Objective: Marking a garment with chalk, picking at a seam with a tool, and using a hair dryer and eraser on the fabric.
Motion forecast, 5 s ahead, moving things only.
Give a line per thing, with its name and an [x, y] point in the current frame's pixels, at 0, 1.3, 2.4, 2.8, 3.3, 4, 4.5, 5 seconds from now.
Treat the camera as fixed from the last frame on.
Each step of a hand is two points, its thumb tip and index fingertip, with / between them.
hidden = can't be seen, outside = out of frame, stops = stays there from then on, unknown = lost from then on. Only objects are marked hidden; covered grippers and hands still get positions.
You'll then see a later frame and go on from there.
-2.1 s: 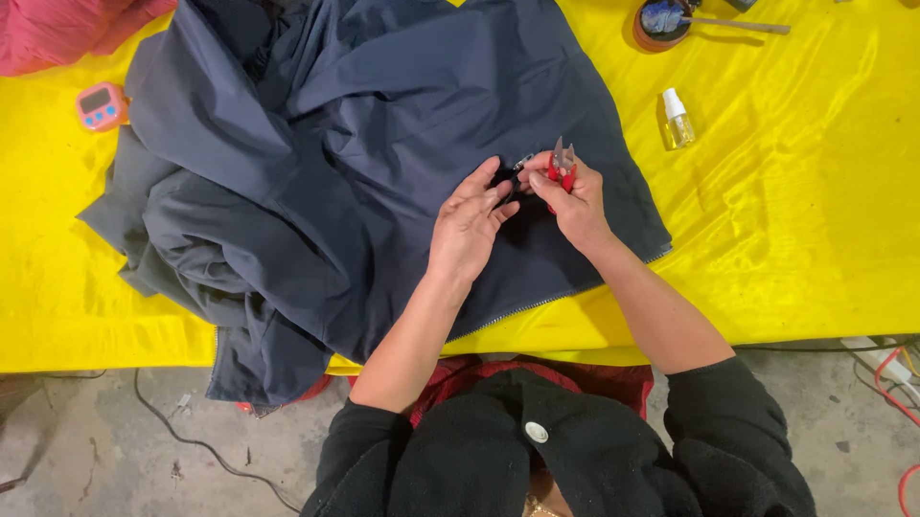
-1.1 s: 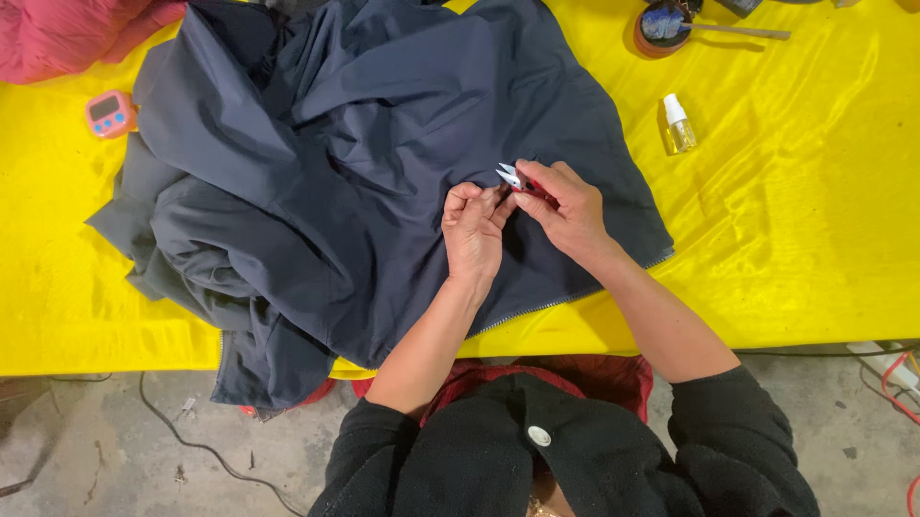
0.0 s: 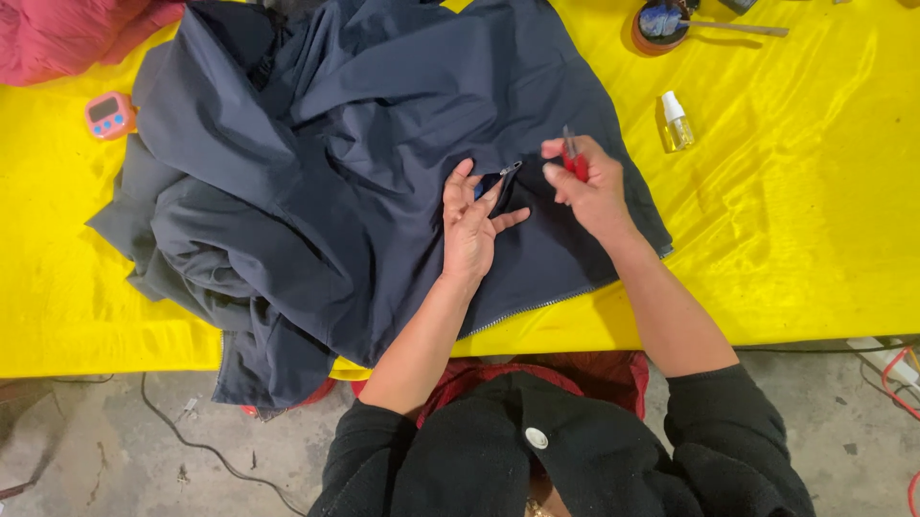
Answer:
red thread snips: [575, 159] [548, 182] [552, 179] [557, 174] [590, 163] [566, 163] [569, 112] [524, 71]
left hand: [490, 194]/[468, 162] [501, 204]/[490, 156] [507, 206]/[477, 147] [502, 203]/[469, 145] [507, 210]/[492, 154] [499, 203]/[472, 140] [495, 187]/[499, 172] [542, 228]/[513, 172]
right hand: [547, 167]/[546, 147] [537, 197]/[539, 157] [527, 205]/[524, 167] [531, 196]/[533, 149] [582, 175]/[586, 150] [541, 165]/[538, 162] [534, 110]/[545, 101] [511, 100]/[520, 62]

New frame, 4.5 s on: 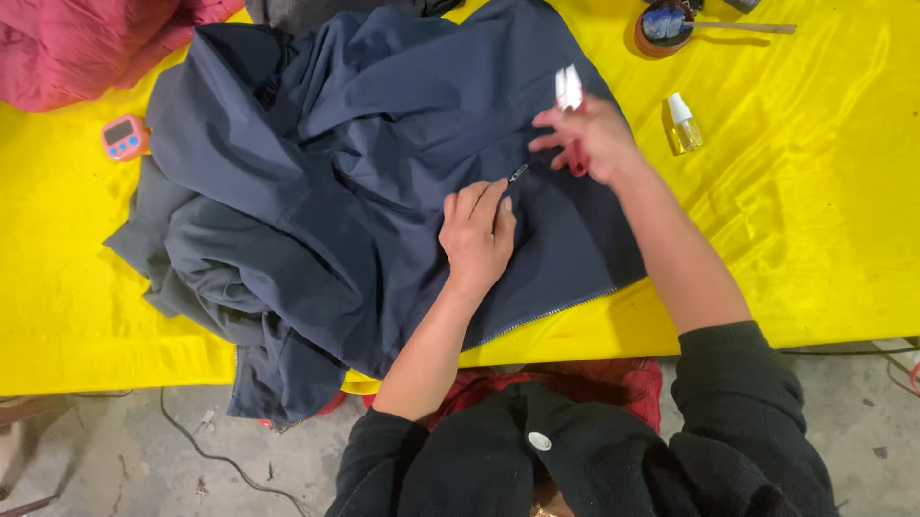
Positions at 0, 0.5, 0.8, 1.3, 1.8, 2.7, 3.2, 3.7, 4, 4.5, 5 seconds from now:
navy blue zip jacket: [395, 198] [395, 196] [392, 195] [394, 199] [394, 199] [383, 203] [386, 199] [384, 202] [382, 202] [381, 199] [375, 201]
red thread snips: [574, 118] [528, 78] [525, 84] [590, 91] [597, 127] [616, 119] [613, 120] [611, 141] [628, 131] [615, 118] [594, 118]
left hand: [501, 196]/[504, 181] [551, 235]/[519, 180] [551, 237]/[518, 183] [553, 236]/[507, 177] [500, 140]/[490, 98] [492, 95]/[486, 71] [488, 85]/[482, 63] [534, 135]/[575, 34] [525, 134]/[526, 118] [533, 136]/[525, 123] [504, 108]/[505, 115]
right hand: [538, 117]/[549, 107] [515, 107]/[522, 69] [525, 87]/[534, 77] [555, 86]/[557, 69] [575, 120]/[569, 101] [592, 109]/[606, 78] [575, 117]/[599, 93] [570, 166]/[588, 156] [585, 150]/[593, 138] [575, 114]/[582, 105] [582, 115]/[586, 85]

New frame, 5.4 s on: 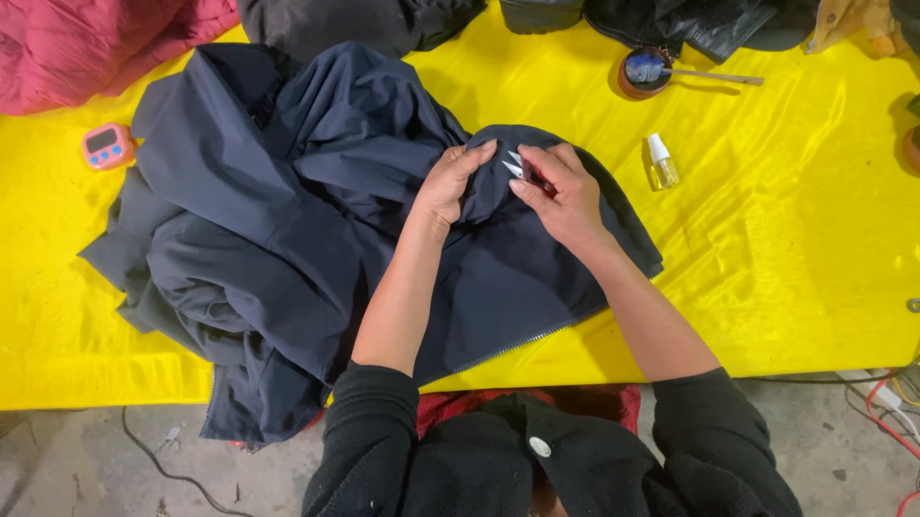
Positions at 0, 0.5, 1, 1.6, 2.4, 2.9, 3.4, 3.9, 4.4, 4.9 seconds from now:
navy blue zip jacket: [365, 218] [366, 218] [367, 222] [369, 221] [385, 219] [381, 219] [365, 231] [367, 229] [366, 229] [366, 222]
red thread snips: [526, 172] [555, 189] [618, 149] [625, 206] [587, 327] [564, 309] [562, 288] [532, 289] [593, 220] [610, 263]
left hand: [495, 143]/[500, 154] [503, 145]/[508, 152] [481, 25]/outside [484, 147]/[500, 107] [558, 376]/[561, 378] [546, 359]/[556, 325] [497, 295]/[510, 278] [500, 301]/[500, 278] [492, 297]/[507, 278] [480, 287]/[503, 272]
right hand: [511, 182]/[521, 149] [543, 168]/[523, 157] [592, 159]/[605, 162] [603, 226]/[609, 197] [575, 345]/[563, 315] [558, 312]/[547, 299] [552, 302]/[545, 264] [532, 296]/[521, 270] [566, 211]/[565, 189] [583, 246]/[570, 232]

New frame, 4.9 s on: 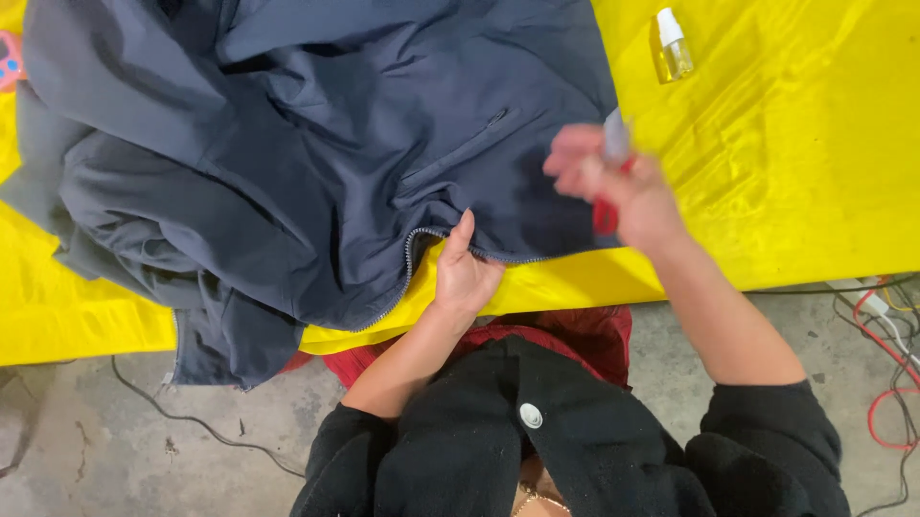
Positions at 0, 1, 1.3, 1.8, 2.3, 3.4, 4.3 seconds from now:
red thread snips: [611, 172] [584, 225] [592, 237] [619, 262] [669, 138] [516, 105] [701, 50]
left hand: [462, 210]/[488, 192] [449, 238]/[496, 201] [463, 282]/[446, 239] [410, 362]/[455, 339] [465, 256]/[470, 168] [457, 189]/[423, 93] [449, 203]/[420, 94]
right hand: [580, 154]/[564, 139] [558, 231]/[558, 194] [575, 242]/[566, 213] [651, 245]/[608, 230] [630, 135]/[610, 125] [485, 108]/[472, 88] outside

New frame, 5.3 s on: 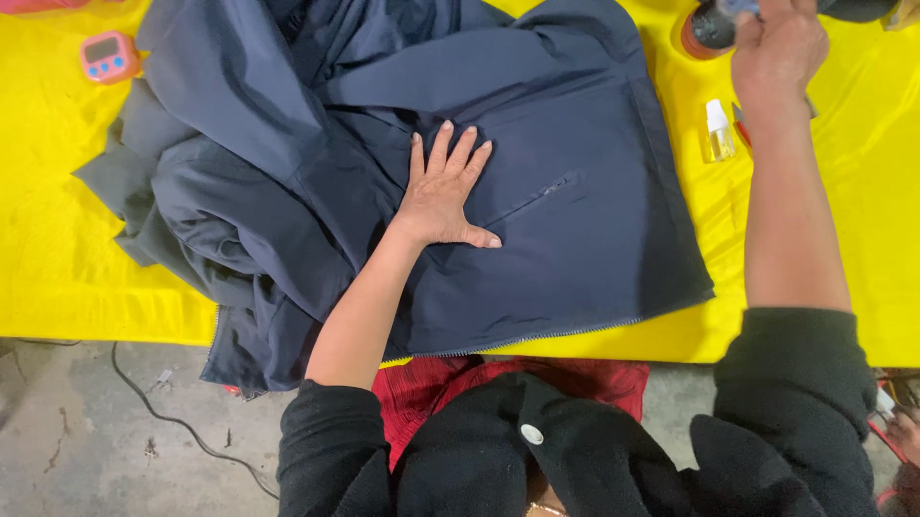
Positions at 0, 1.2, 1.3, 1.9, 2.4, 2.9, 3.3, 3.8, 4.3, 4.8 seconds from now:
blue-headed brush with wooden handle: [750, 6] [568, 160] [564, 158] [620, 171] [606, 226] [564, 265] [560, 238] [522, 215] [506, 175] [511, 149]
left hand: [497, 251]/[488, 144] [499, 259]/[479, 159] [500, 258]/[479, 159] [496, 251]/[479, 160] [482, 241]/[485, 190] [490, 273]/[482, 194] [486, 274]/[459, 193] [485, 268]/[441, 189] stops
right hand: [748, 19]/[758, 13] [527, 152]/[510, 139] [526, 149]/[513, 138] [581, 156]/[566, 143] [563, 207]/[547, 196] [528, 263]/[507, 252] [515, 226]/[501, 213] [494, 213]/[467, 207] [477, 169]/[454, 156] [482, 138]/[464, 125]

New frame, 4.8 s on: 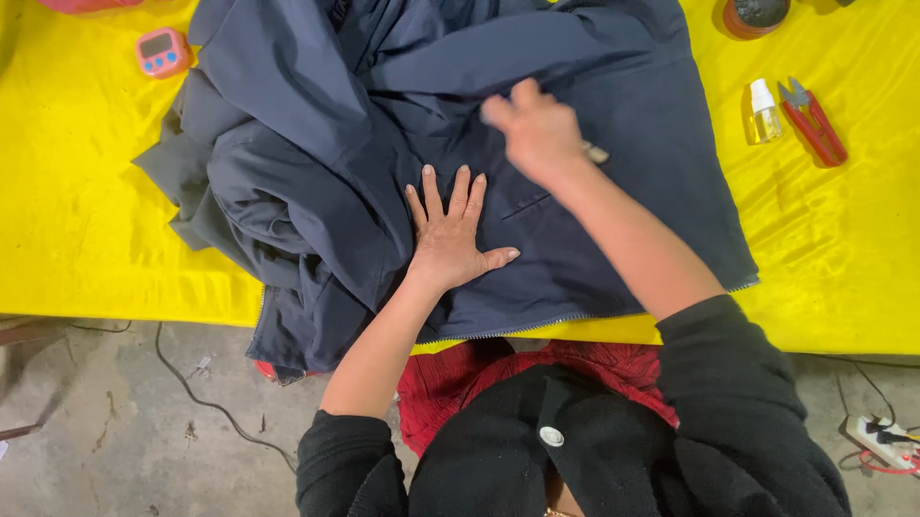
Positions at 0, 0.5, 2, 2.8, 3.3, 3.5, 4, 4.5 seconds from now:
blue-headed brush with wooden handle: [543, 134] [659, 111] [610, 296] [673, 300] [720, 311] [682, 319] [679, 285] [693, 234]
left hand: [519, 251]/[481, 176] [519, 252]/[484, 177] [500, 320]/[480, 236] [515, 347]/[520, 275] [512, 342]/[520, 280] [512, 341]/[520, 281] [508, 338]/[522, 282] [504, 335]/[525, 280]
right hand: [513, 124]/[497, 112] [633, 97]/[616, 78] [562, 291]/[534, 285] [631, 289]/[596, 275] [677, 299]/[641, 283] [642, 313]/[604, 305] [639, 270]/[601, 266] [653, 213]/[630, 204]

